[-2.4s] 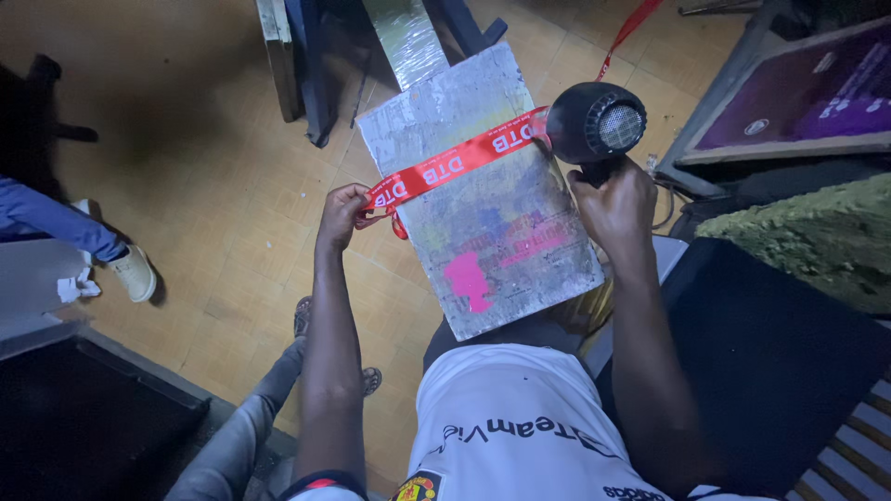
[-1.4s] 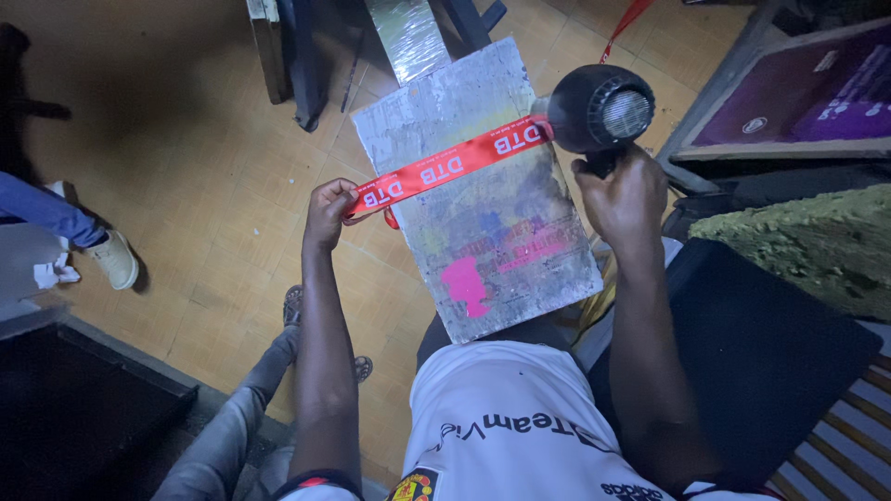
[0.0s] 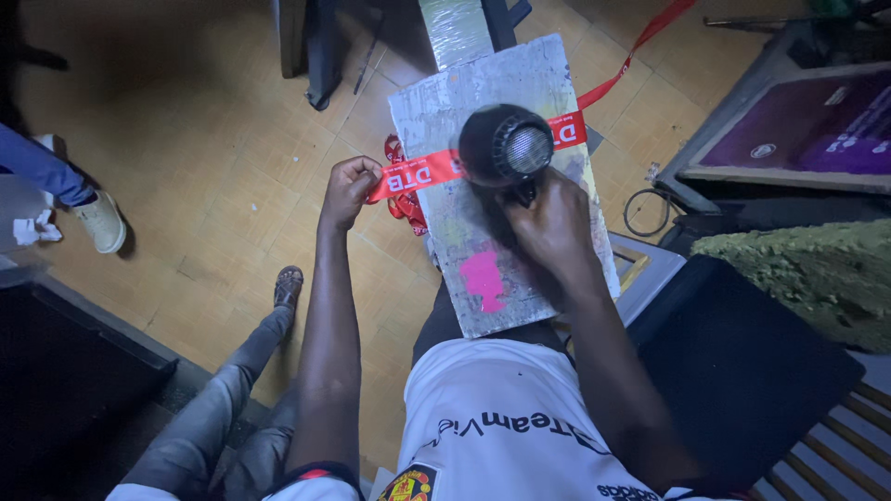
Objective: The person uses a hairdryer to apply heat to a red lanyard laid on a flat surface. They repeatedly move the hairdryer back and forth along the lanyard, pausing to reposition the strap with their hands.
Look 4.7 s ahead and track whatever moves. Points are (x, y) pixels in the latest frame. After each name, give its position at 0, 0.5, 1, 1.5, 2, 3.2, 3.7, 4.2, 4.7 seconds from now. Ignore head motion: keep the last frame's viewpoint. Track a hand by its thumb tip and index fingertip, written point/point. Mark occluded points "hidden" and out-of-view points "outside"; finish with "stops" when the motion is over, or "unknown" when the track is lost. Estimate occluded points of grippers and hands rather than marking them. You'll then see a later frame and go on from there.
black hairdryer: (505, 149) (533, 164) (421, 181) (407, 188) (394, 177) (515, 160) (536, 151) (532, 159) (625, 138)
red lanyard strap with white DTB print: (448, 166) (467, 160) (511, 143) (505, 143) (503, 143) (463, 157) (469, 156) (461, 158) (474, 154)
left hand: (381, 174)/(382, 176) (379, 176)/(383, 173) (385, 182)/(390, 173) (383, 175)/(389, 158) (370, 157)/(389, 153) (377, 170)/(397, 161) (397, 177)/(403, 170) (399, 179)/(402, 178) (399, 171)/(405, 173)
right hand: (508, 194)/(527, 190) (534, 207)/(558, 209) (460, 219)/(473, 213) (458, 225)/(471, 220) (449, 218)/(461, 214) (524, 203)/(549, 204) (537, 199)/(558, 194) (534, 206)/(547, 197) (594, 189)/(616, 183)

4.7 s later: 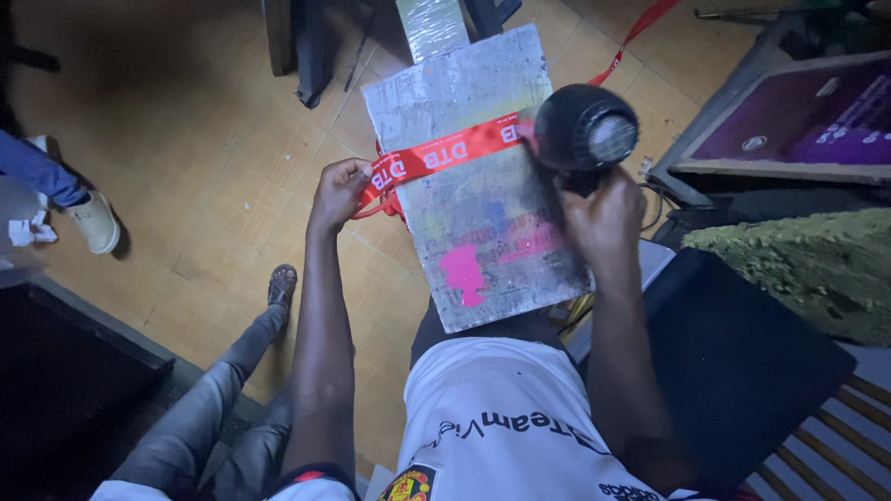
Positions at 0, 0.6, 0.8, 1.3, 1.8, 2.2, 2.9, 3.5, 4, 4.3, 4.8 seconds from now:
black hairdryer: (582, 132) (628, 133) (567, 153) (398, 198) (503, 185) (511, 206) (512, 196) stops
red lanyard strap with white DTB print: (451, 150) (460, 149) (452, 152) (479, 139) (465, 142) (470, 138) (475, 135) (461, 149) (459, 144) (472, 139) (477, 136)
left hand: (375, 168)/(382, 171) (367, 171)/(373, 175) (369, 167)/(373, 173) (357, 160)/(370, 176) (383, 166)/(382, 171) (387, 168)/(385, 166) (391, 175)/(395, 166) (385, 165)/(386, 162) (406, 142)/(398, 117) (422, 143)/(418, 153) (367, 165)/(369, 167)
right hand: (565, 185)/(588, 178) (580, 180)/(598, 173) (541, 203)/(556, 190) (434, 233)/(446, 215) (497, 219)/(508, 199) (497, 241)/(504, 238) (489, 209)/(501, 213) (514, 132)/(530, 127) (508, 123)/(511, 124) (526, 127)/(526, 127) (599, 86)/(592, 92)

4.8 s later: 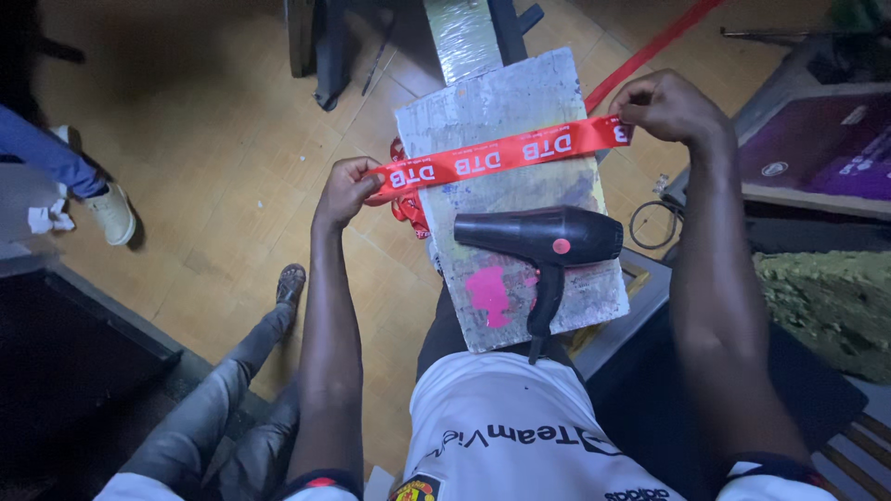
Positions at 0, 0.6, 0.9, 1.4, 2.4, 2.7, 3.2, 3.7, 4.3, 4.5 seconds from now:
black hairdryer: (550, 239) (550, 239) (550, 239) (550, 239) (575, 268) (562, 255) (635, 268) (685, 203) (638, 171) (598, 182)
red lanyard strap with white DTB print: (494, 156) (495, 158) (492, 159) (494, 160) (489, 155) (490, 154) (489, 155) (479, 159) stops
right hand: (622, 112)/(614, 118) (599, 111)/(598, 119) (593, 110)/(593, 118) (589, 112)/(593, 120) (545, 284)/(565, 298) (534, 278)/(547, 270) (565, 267)/(573, 270) (606, 203)/(636, 176) (599, 183)/(616, 187) (569, 193)/(587, 194)

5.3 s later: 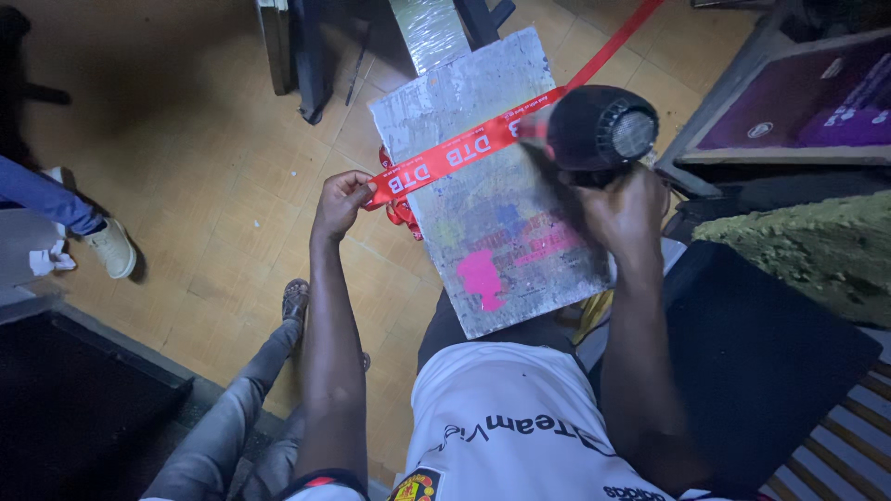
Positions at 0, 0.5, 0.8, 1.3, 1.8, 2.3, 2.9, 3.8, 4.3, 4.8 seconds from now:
black hairdryer: (596, 132) (603, 104) (598, 126) (610, 114) (513, 140) (497, 154) (521, 140) (458, 176) (449, 185) (444, 170)
red lanyard strap with white DTB print: (466, 149) (466, 147) (467, 147) (467, 146) (436, 161) (422, 168) (439, 157) (407, 169) (463, 139) (480, 131)
right hand: (580, 174)/(597, 185) (579, 148)/(604, 151) (585, 168)/(598, 165) (597, 158)/(608, 150) (516, 187)/(526, 183) (504, 208)/(512, 204) (510, 198)/(521, 200) (464, 229)/(476, 223) (453, 243)/(467, 244) (454, 230)/(465, 224)

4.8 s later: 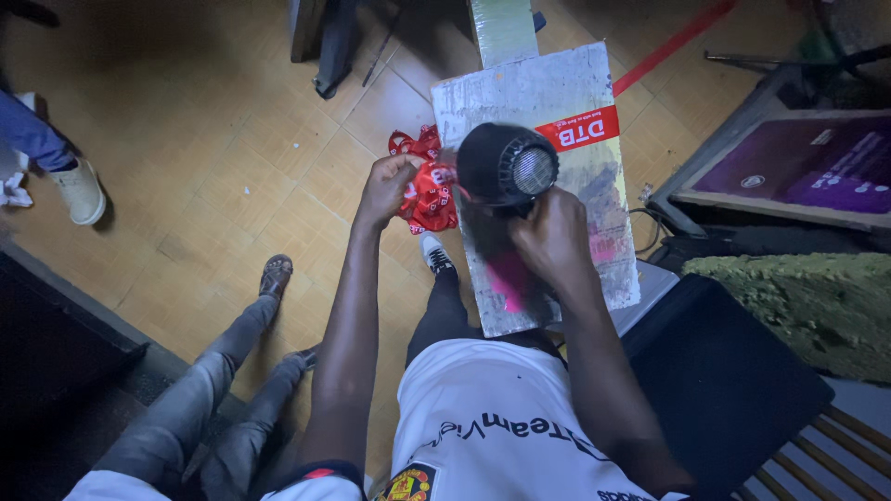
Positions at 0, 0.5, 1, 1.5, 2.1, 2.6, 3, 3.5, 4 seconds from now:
black hairdryer: (504, 168) (537, 178) (571, 170) (677, 132) (575, 175) (557, 213) (564, 221) (575, 220) (575, 220)
red lanyard strap with white DTB print: (548, 136) (492, 149) (479, 161) (518, 147) (513, 142) (530, 140) (530, 140) (519, 147) (521, 141)
left hand: (422, 162)/(430, 165) (419, 166)/(429, 170) (433, 169)/(435, 168) (428, 173)/(433, 171) (431, 170)/(437, 169) (439, 168)/(445, 163) (442, 171)/(448, 168) (465, 154)/(462, 156) (390, 159)/(389, 156)
right hand: (521, 228)/(527, 225) (550, 236)/(559, 248) (571, 213)/(577, 214) (651, 177)/(662, 178) (546, 211)/(568, 191) (543, 251)/(545, 245) (565, 270)/(587, 280) (567, 138)/(565, 134) (615, 128)/(613, 134)

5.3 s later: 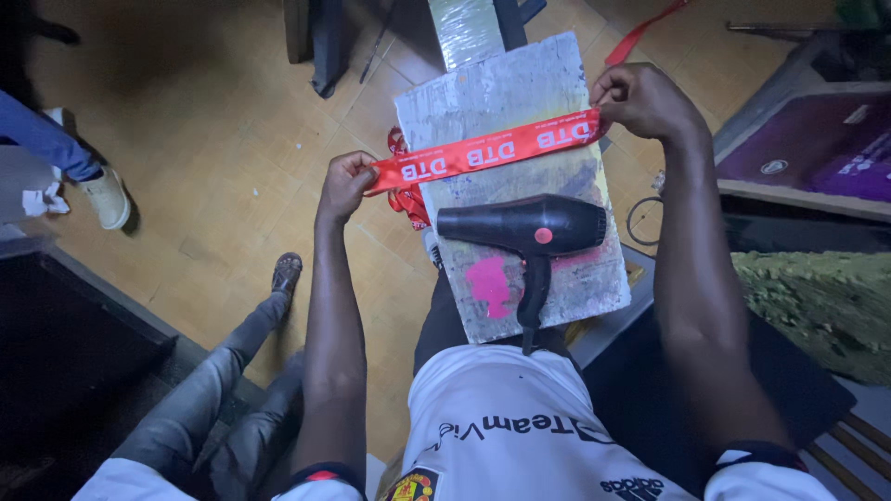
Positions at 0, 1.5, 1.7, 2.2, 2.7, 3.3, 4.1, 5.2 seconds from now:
black hairdryer: (533, 228) (533, 228) (533, 228) (519, 225) (538, 232) (662, 158) (613, 160) (645, 138)
red lanyard strap with white DTB print: (490, 150) (494, 151) (489, 150) (491, 145) (490, 148) (474, 150) (473, 154) (483, 151)
left hand: (376, 173)/(377, 176) (388, 177)/(388, 182) (392, 180)/(392, 178) (394, 180)/(393, 181) (391, 180)/(391, 181) (376, 184)/(379, 184) stops
right hand: (603, 111)/(592, 105) (607, 114)/(600, 96) (591, 201)/(598, 203) (519, 275)/(538, 264) (538, 276)/(538, 270) (622, 194)/(624, 214) (582, 218)/(601, 210) (604, 197)/(625, 187)

